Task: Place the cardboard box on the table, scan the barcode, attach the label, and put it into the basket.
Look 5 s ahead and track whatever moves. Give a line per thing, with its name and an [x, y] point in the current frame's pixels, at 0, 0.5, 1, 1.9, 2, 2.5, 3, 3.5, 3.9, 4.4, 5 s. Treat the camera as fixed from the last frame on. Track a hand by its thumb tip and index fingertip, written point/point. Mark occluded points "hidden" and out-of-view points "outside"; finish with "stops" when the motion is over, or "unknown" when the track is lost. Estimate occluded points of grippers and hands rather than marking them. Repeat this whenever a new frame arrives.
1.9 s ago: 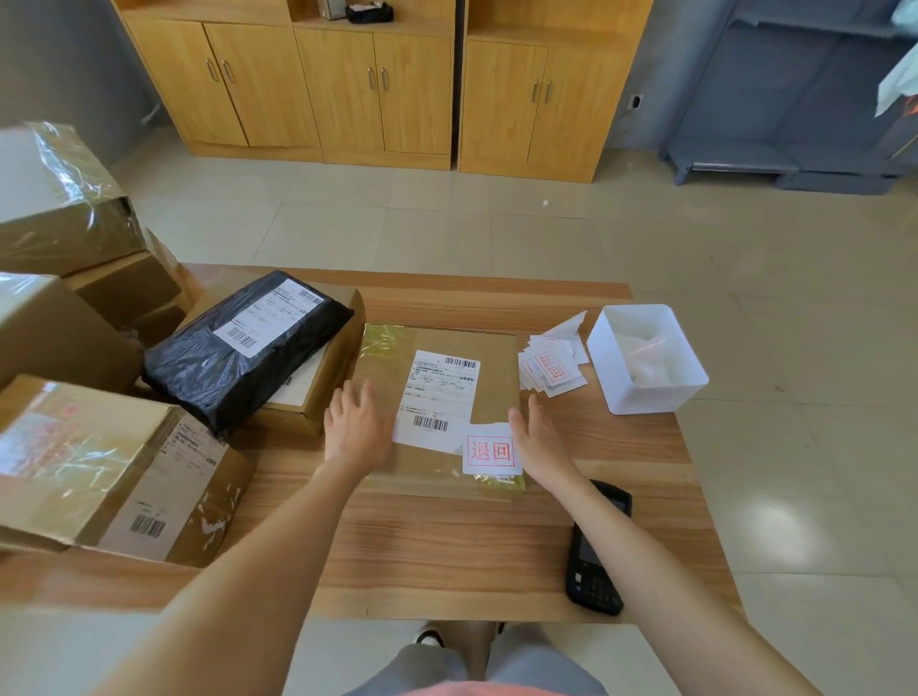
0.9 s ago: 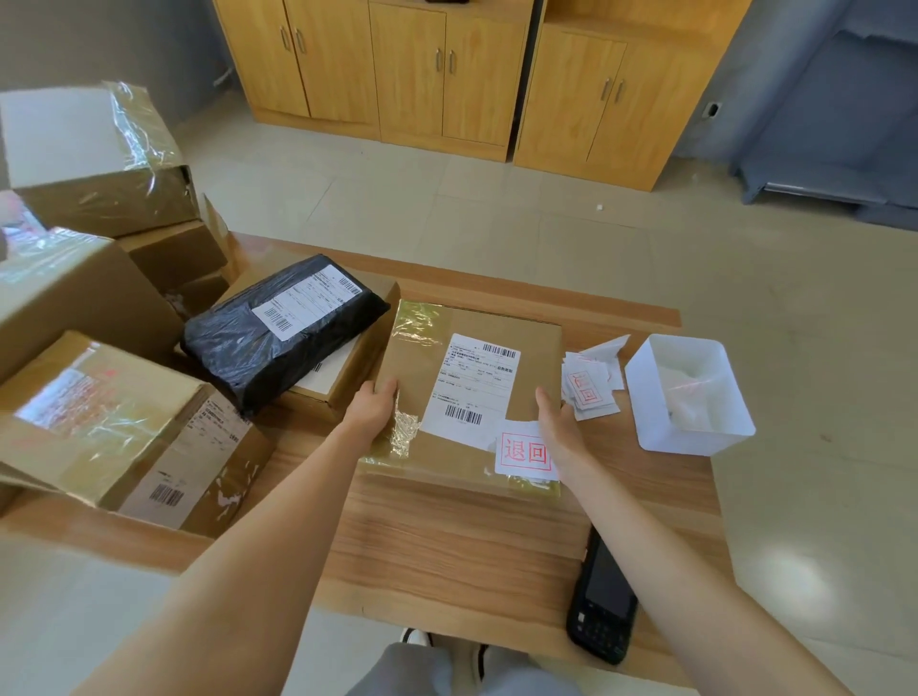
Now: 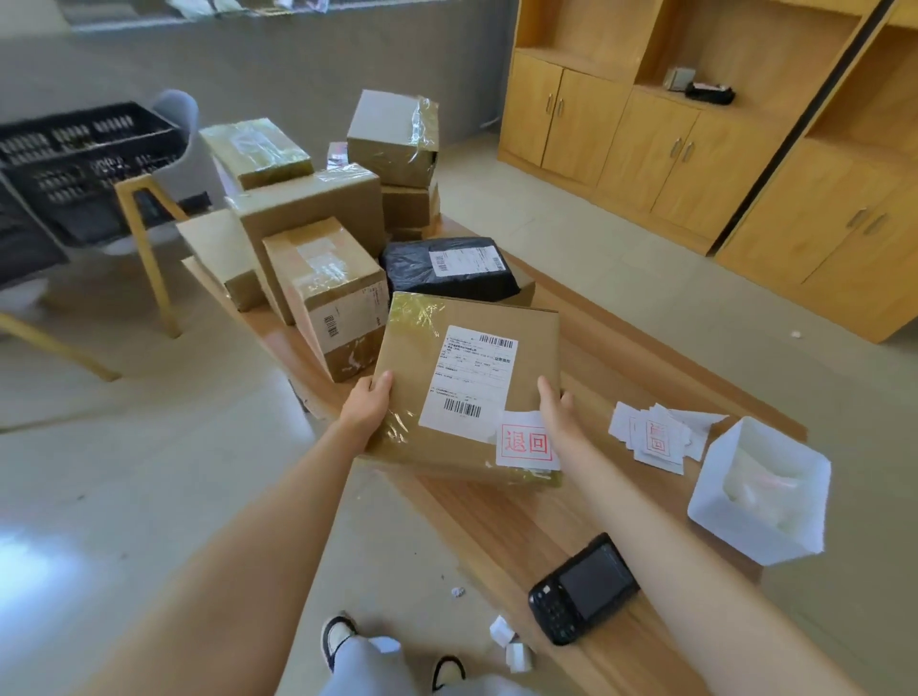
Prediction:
flat cardboard box with red-print sticker: [466, 385] [273, 429] outside outside outside outside outside outside outside outside outside
left hand: [384, 369]/[379, 380] [176, 444]/[192, 453] outside outside outside outside outside outside outside outside outside
right hand: [541, 376]/[546, 392] [336, 415]/[372, 414] [28, 463]/[128, 439] outside outside outside outside outside outside outside outside

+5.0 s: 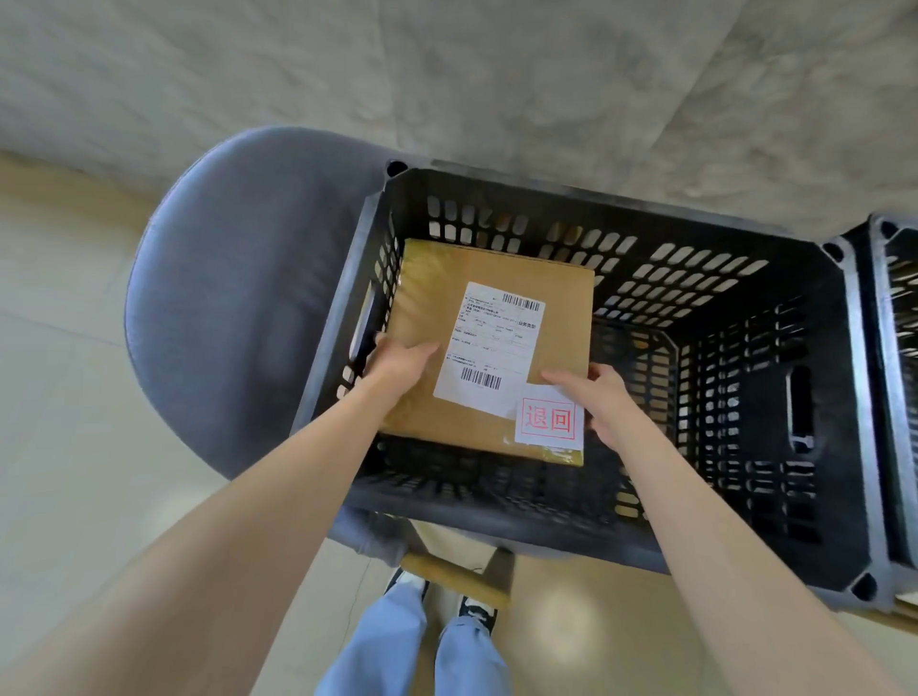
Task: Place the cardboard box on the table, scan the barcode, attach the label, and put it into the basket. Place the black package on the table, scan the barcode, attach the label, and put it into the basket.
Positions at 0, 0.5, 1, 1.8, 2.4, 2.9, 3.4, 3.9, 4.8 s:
flat cardboard box with red-print sticker: [488, 349] [488, 348] [494, 354] outside hidden hidden hidden hidden hidden
left hand: [433, 338]/[373, 332] [415, 357]/[378, 337] [458, 336]/[436, 333] unknown
right hand: [541, 376]/[572, 369] [535, 373]/[566, 367] [548, 361]/[608, 344] unknown

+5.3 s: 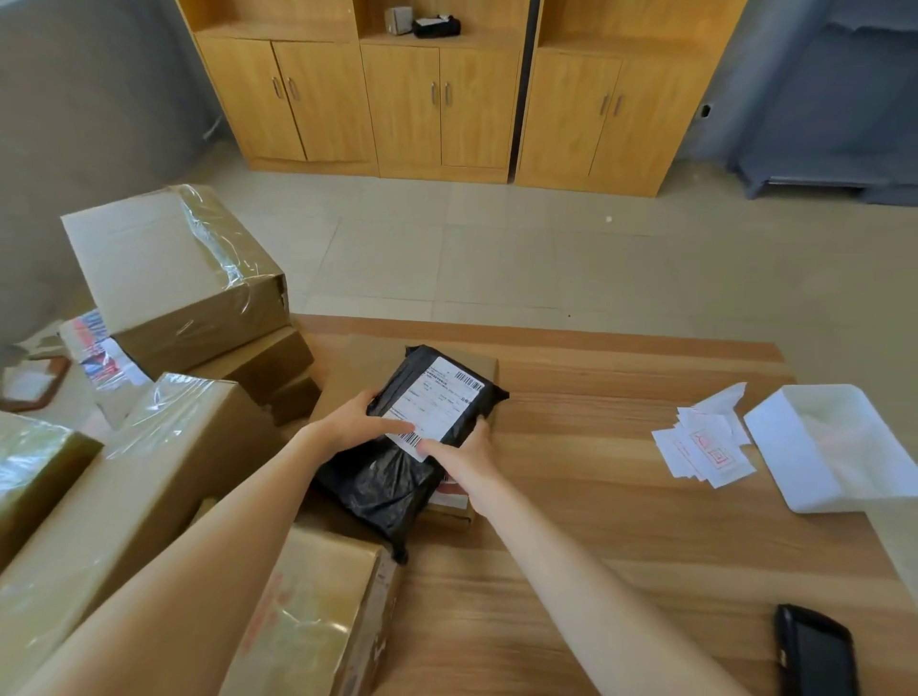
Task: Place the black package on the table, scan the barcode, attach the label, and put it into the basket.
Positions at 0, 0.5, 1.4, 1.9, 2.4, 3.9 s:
black plastic package: [410, 442] [486, 425] [609, 551] [619, 560] [629, 568] [630, 565]
black handheld barcode scanner: [818, 660] [818, 660] [818, 660] [818, 660] [806, 685] [725, 656]
left hand: [415, 424]/[386, 393] [493, 413]/[460, 371] [606, 560]/[562, 503] [636, 609]/[560, 512] [642, 616]/[572, 524] [645, 614]/[575, 533]
right hand: [413, 447]/[478, 413] [504, 434]/[532, 381] [634, 570]/[647, 516] [745, 620]/[769, 572] outside/[851, 649] outside/[703, 643]

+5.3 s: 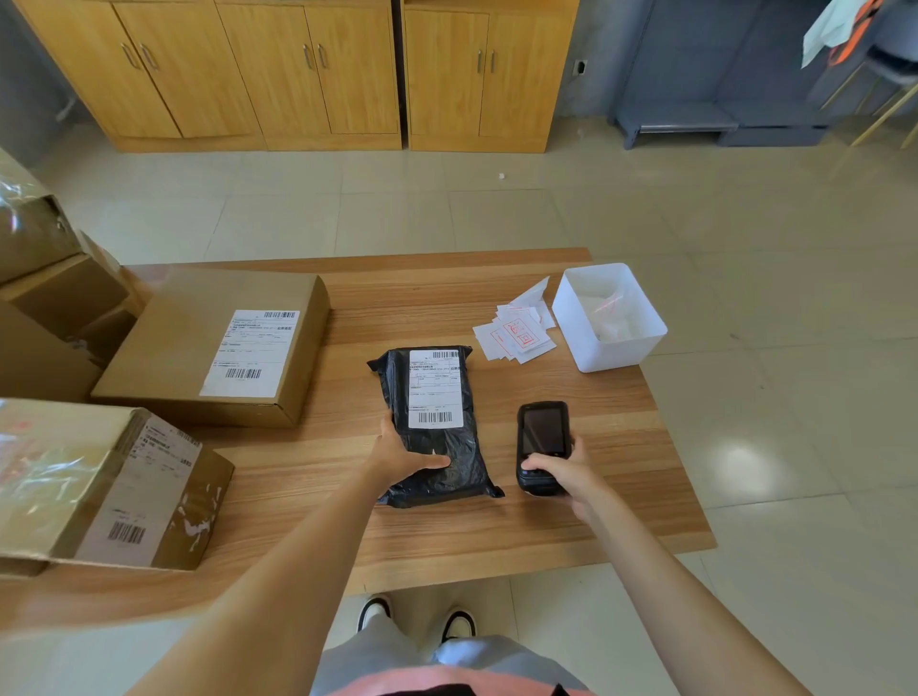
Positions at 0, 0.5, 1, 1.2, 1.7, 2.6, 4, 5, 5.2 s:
black handheld barcode scanner: [545, 448] [551, 465] [551, 473] [554, 474] stops
white label with red characters: [522, 333] [522, 333] [522, 333] [522, 333] [522, 333] [522, 333] [510, 311] [446, 259] [432, 267]
left hand: [448, 462]/[392, 414] [449, 461]/[390, 412] [448, 461]/[391, 415] [449, 461]/[391, 415] [420, 383]/[392, 360] [453, 325]/[432, 316] [480, 303]/[463, 291] [417, 259]/[414, 269] [406, 268]/[401, 280]
right hand: [516, 466]/[549, 434] [526, 490]/[557, 462] [529, 510]/[561, 489] [533, 509]/[572, 493] [509, 424]/[531, 408] [525, 352]/[538, 339] [526, 310]/[528, 313] [457, 292]/[477, 259] [450, 276]/[453, 269]

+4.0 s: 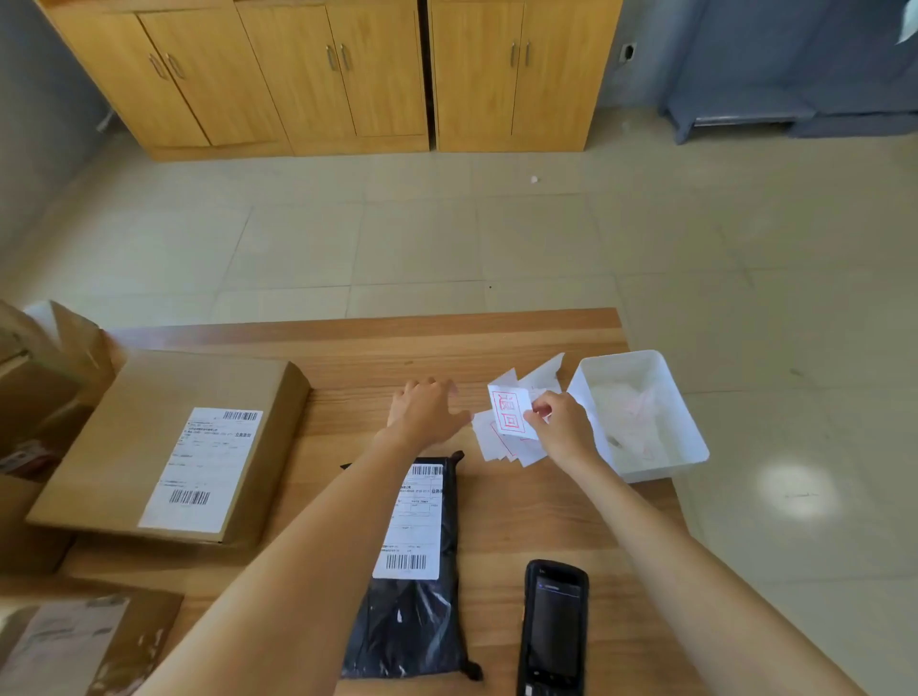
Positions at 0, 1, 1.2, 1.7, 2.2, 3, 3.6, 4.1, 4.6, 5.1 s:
white label with red characters: [511, 410] [415, 388] [396, 399] [391, 398] [403, 403] [425, 404] [412, 417] [421, 402] [421, 396] [407, 387]
label backing paper with spare label: hidden [403, 426] [401, 443] [400, 457] [410, 454] [427, 447] [412, 437] [436, 419] [445, 410] [448, 398]
left hand: [471, 409]/[454, 386] [379, 388]/[380, 389] [366, 399]/[365, 401] [400, 402]/[393, 397] [407, 404]/[400, 407] [423, 405]/[415, 414] [418, 412]/[418, 418] [408, 406]/[409, 412] [386, 403]/[391, 408] [369, 399]/[371, 405]
right hand: [530, 411]/[534, 412] [424, 441]/[457, 385] [413, 424]/[424, 402] [400, 413]/[403, 408] [405, 416]/[406, 409] [421, 415]/[427, 415] [418, 411]/[430, 416] [452, 407]/[458, 412] [464, 402]/[473, 408] [477, 400]/[481, 406]

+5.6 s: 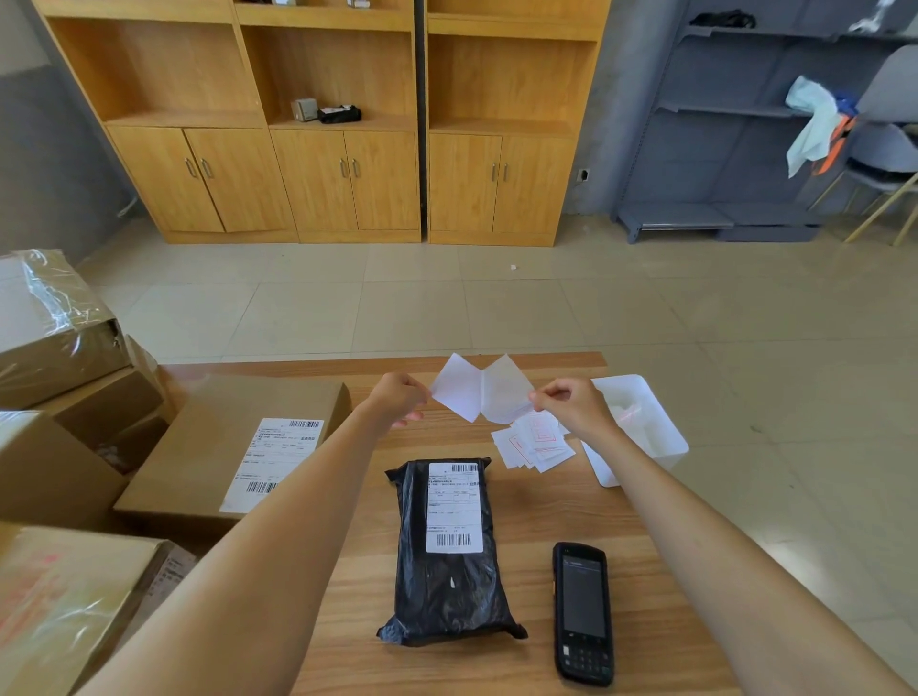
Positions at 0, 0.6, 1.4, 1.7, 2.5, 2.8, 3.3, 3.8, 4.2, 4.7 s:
white label with red characters: [458, 387] [431, 405] [469, 409] [489, 392] [450, 520] [451, 556] [452, 577] stops
label backing paper with spare label: [506, 390] [542, 414] [534, 499] stops
left hand: [421, 393]/[424, 395] [416, 401]/[416, 403] [464, 399]/[460, 404] [507, 416]/[484, 409] [426, 516]/[427, 521] [424, 562]/[422, 554] [425, 563]/[420, 568] [417, 570]/[415, 582] [433, 543]/[423, 519] [452, 589]/[448, 537]
right hand: [529, 393]/[533, 399] [564, 415]/[566, 421] [517, 406]/[519, 406] [498, 393]/[505, 396] [471, 520]/[479, 508] [472, 559]/[477, 547] [475, 576]/[482, 566] [476, 582]/[480, 575] [457, 557]/[483, 539] [457, 603]/[466, 563]

